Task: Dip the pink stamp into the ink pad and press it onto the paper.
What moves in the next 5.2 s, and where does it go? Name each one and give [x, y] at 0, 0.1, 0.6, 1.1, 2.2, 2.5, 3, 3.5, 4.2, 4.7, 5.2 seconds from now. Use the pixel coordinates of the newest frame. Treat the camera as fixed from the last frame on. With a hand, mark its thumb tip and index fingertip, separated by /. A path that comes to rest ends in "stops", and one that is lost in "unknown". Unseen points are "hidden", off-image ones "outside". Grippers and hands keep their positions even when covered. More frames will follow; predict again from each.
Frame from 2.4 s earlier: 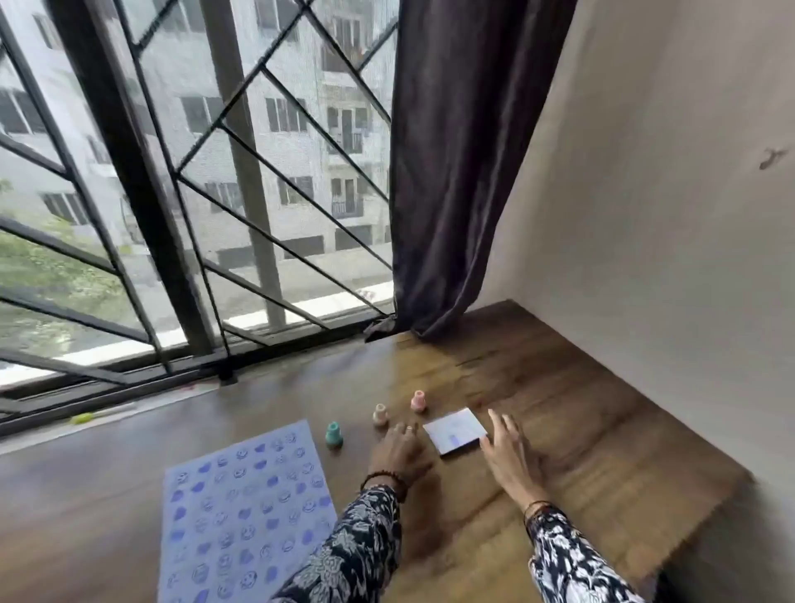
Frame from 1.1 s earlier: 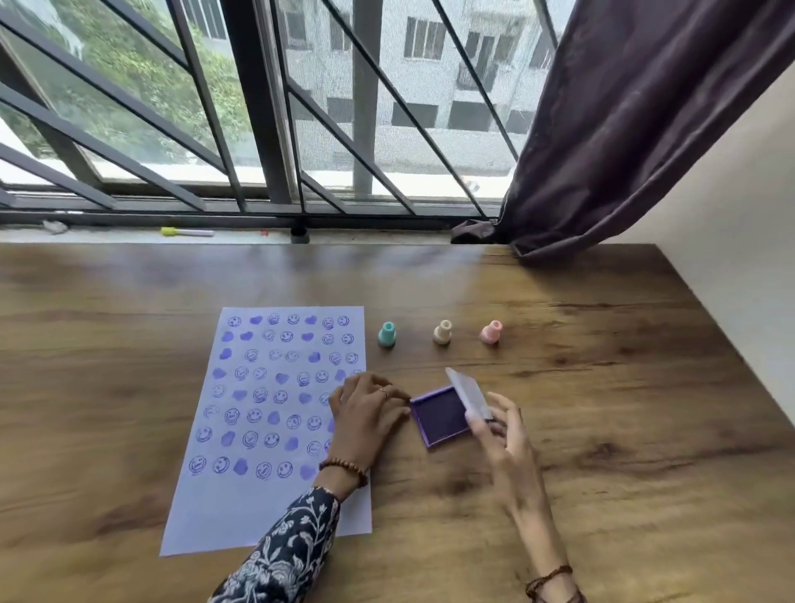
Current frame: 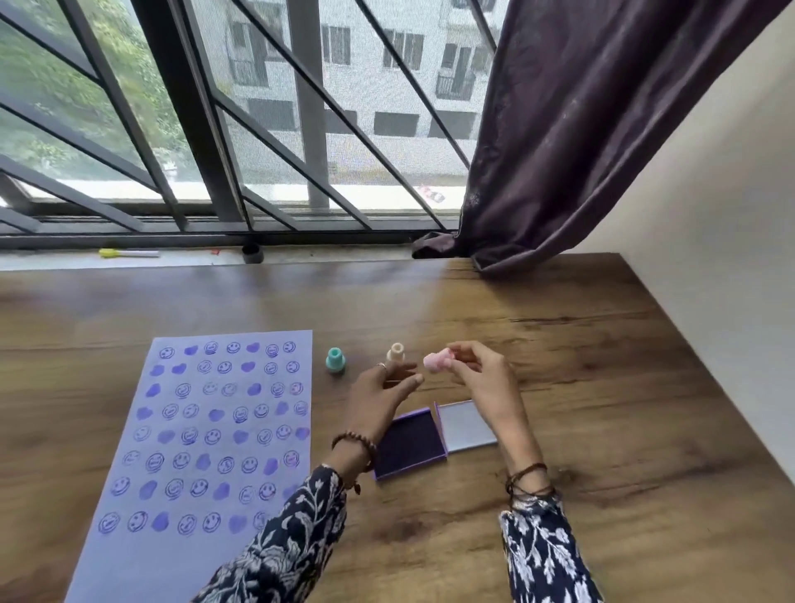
pink stamp: [439, 361] [436, 372] [429, 407] [406, 451] [286, 467] [276, 517] [293, 515] [300, 490] [409, 413] [399, 393] [426, 373]
yellow smiley stamp cap: hidden [422, 374] [376, 402] [357, 411] [357, 411] [357, 411] [357, 411] [357, 411] [356, 398] [382, 394] [411, 375]
left hand: [422, 378]/[421, 365] [423, 382]/[424, 367] [383, 401]/[381, 402] [390, 476]/[374, 405] [178, 494]/[189, 437] [86, 543]/[121, 456] [96, 536]/[125, 459] [107, 507]/[131, 446] [362, 405]/[363, 396] [378, 391]/[386, 387] [406, 377]/[412, 372]
right hand: [443, 362]/[441, 355] [442, 376]/[443, 364] [443, 403]/[427, 405] [403, 447]/[399, 445] [268, 463]/[268, 468] [267, 518]/[261, 514] [288, 512]/[294, 509] [279, 490]/[289, 485] [405, 412]/[400, 403] [399, 405]/[399, 382] [427, 379]/[431, 355]

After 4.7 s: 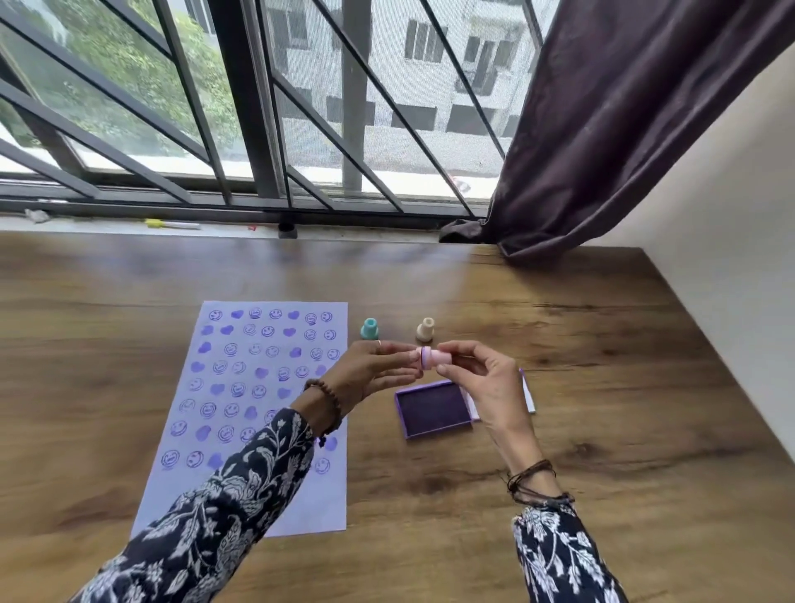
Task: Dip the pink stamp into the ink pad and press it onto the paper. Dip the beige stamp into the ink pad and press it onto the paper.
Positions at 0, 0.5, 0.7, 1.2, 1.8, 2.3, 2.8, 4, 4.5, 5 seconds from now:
pink stamp: [435, 358] [460, 342] [480, 347] [485, 332] stops
beige stamp: [426, 329] [426, 329] [426, 329] [426, 329] [427, 333] [431, 336] [444, 405] [407, 430] [221, 485] [148, 494]
yellow smiley stamp cap: [419, 358] [447, 343] [470, 351] hidden hidden hidden hidden hidden hidden hidden
orange heart stamp cap: hidden hidden hidden hidden hidden [417, 334] [367, 395] stops
left hand: [415, 356]/[423, 352] [441, 345]/[447, 340] [471, 355]/[472, 346] [478, 348]/[475, 347] [414, 338]/[421, 334] [411, 341]/[415, 334] [364, 396]/[372, 388] [344, 426]/[346, 373] [172, 449]/[208, 414] [169, 451]/[203, 420]
right hand: [435, 369]/[437, 347] [463, 346]/[466, 325] [475, 358]/[480, 339] [482, 335]/[493, 319] [429, 335]/[429, 322] [438, 339]/[433, 323] [447, 416]/[440, 403] [405, 431]/[399, 425] [204, 486]/[210, 480] [141, 490]/[146, 478]

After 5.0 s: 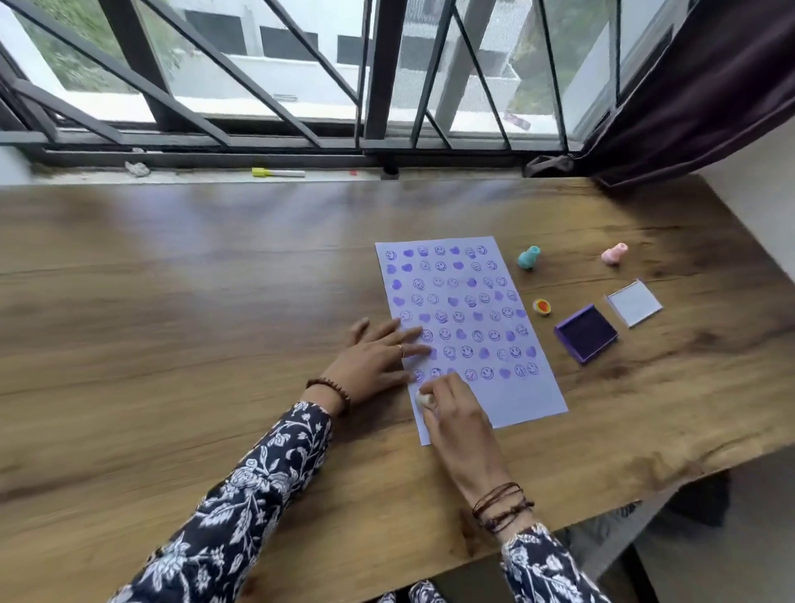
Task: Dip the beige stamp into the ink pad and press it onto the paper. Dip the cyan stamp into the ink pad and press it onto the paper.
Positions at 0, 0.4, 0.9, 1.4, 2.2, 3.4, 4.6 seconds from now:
beige stamp: [426, 400] [422, 398] [545, 332] [599, 296] [603, 270] [575, 254] [575, 254]
cyan stamp: [529, 257] [529, 257] [529, 257] [529, 257] [529, 257] [529, 257] [613, 324]
orange heart stamp cap: [542, 306] [542, 306] [542, 306] [557, 293] [584, 272] hidden hidden
left hand: [416, 369]/[431, 342] [416, 369]/[431, 341] [450, 338]/[453, 316] [549, 308]/[546, 300] [583, 268]/[591, 266] [545, 269]/[546, 270] [567, 308]/[568, 309]
right hand: [427, 396]/[420, 388] [421, 384]/[421, 383] [539, 332]/[537, 324] [596, 298]/[588, 291] [600, 275]/[610, 259] [576, 273]/[579, 267] [611, 327]/[610, 314]

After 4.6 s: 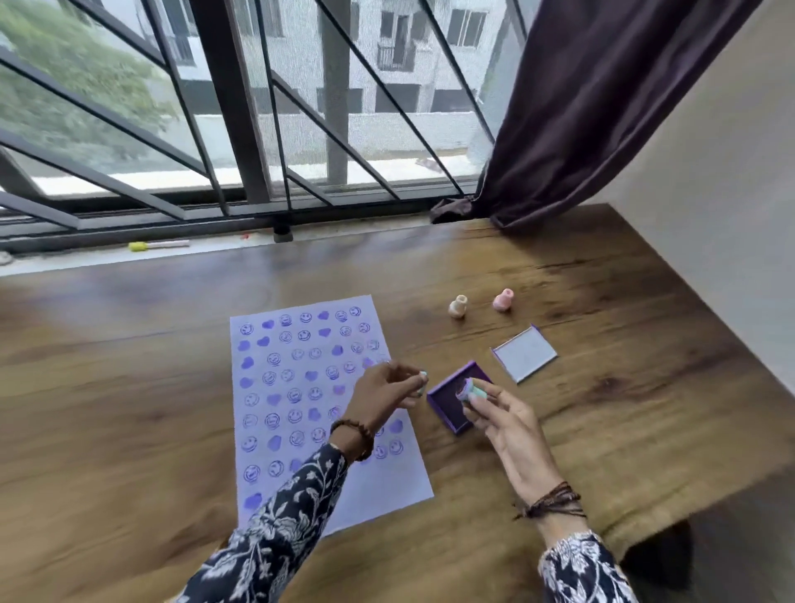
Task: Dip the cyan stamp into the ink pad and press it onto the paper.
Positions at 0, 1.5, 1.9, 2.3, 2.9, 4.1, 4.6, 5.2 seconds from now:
cyan stamp: [471, 392] [316, 508] [286, 506] [272, 502] [277, 492] [435, 386] [454, 362] [432, 325]
cyan stamp cap: [422, 377] [242, 441] [241, 457] [236, 463] [228, 455] [414, 385] [438, 365] [423, 332]
left hand: [425, 376]/[426, 377] [251, 450]/[248, 438] [243, 461]/[243, 449] [243, 465]/[237, 453] [228, 465]/[236, 450] [411, 383]/[420, 372] [434, 362]/[442, 361] [425, 341]/[424, 327]
right hand: [470, 395]/[468, 380] [328, 519]/[307, 514] [280, 509]/[282, 499] [265, 497]/[274, 478] [272, 486]/[279, 478] [432, 403]/[438, 381] [452, 378]/[457, 355] [428, 345]/[433, 321]

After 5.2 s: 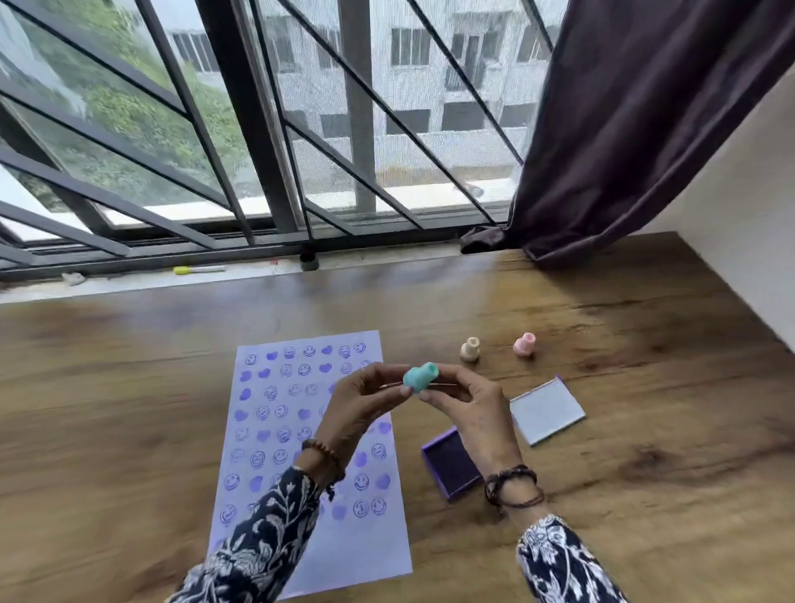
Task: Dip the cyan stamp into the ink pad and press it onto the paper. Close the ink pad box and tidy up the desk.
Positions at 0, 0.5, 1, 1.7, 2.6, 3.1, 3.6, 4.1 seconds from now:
purple ink pad base: [452, 463] [452, 463] [452, 463] [466, 453] stops
white ink pad lid: [547, 410] [547, 410] [547, 410] [519, 411] [482, 473] [480, 472] [484, 477] [483, 478]
cyan stamp: [421, 375] [410, 357] stops
left hand: [413, 391]/[415, 375] [403, 365]/[400, 352] [441, 468]/[422, 421] [442, 483]/[426, 435] [417, 446]/[426, 442] [418, 443]/[424, 439] [418, 442]/[426, 438] [425, 445]/[436, 438]
right hand: [414, 397]/[418, 372] [416, 366]/[412, 348] [537, 422]/[536, 413] [558, 419]/[558, 413] [464, 527]/[464, 509] [446, 499]/[481, 448] [446, 503]/[495, 451] [446, 508]/[494, 454]

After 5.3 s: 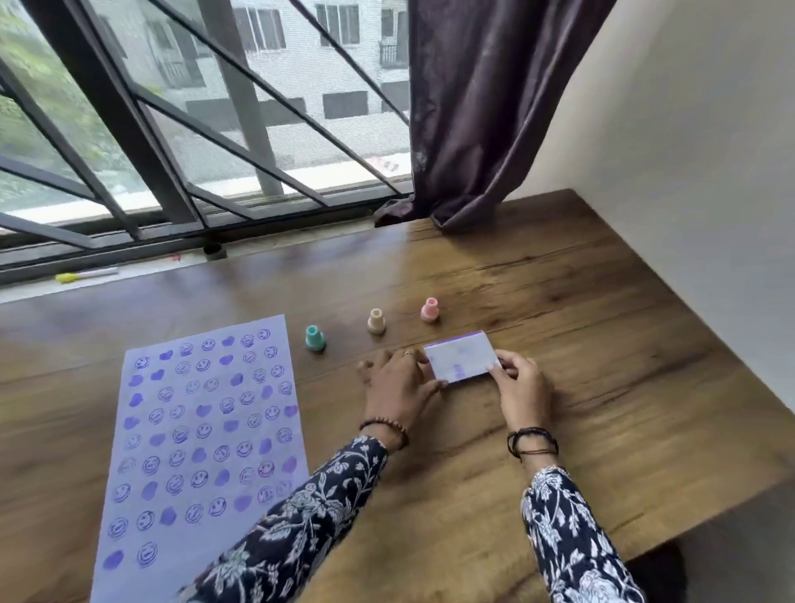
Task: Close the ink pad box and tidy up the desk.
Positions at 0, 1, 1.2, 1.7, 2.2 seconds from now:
left hand: [446, 376]/[427, 360] [152, 523]/[163, 495] [117, 578]/[104, 515] [116, 586]/[110, 518] [94, 533]/[84, 479]
right hand: [490, 368]/[489, 357] [261, 488]/[281, 441] [260, 512]/[283, 459] [260, 512]/[282, 455] [240, 481]/[248, 447]

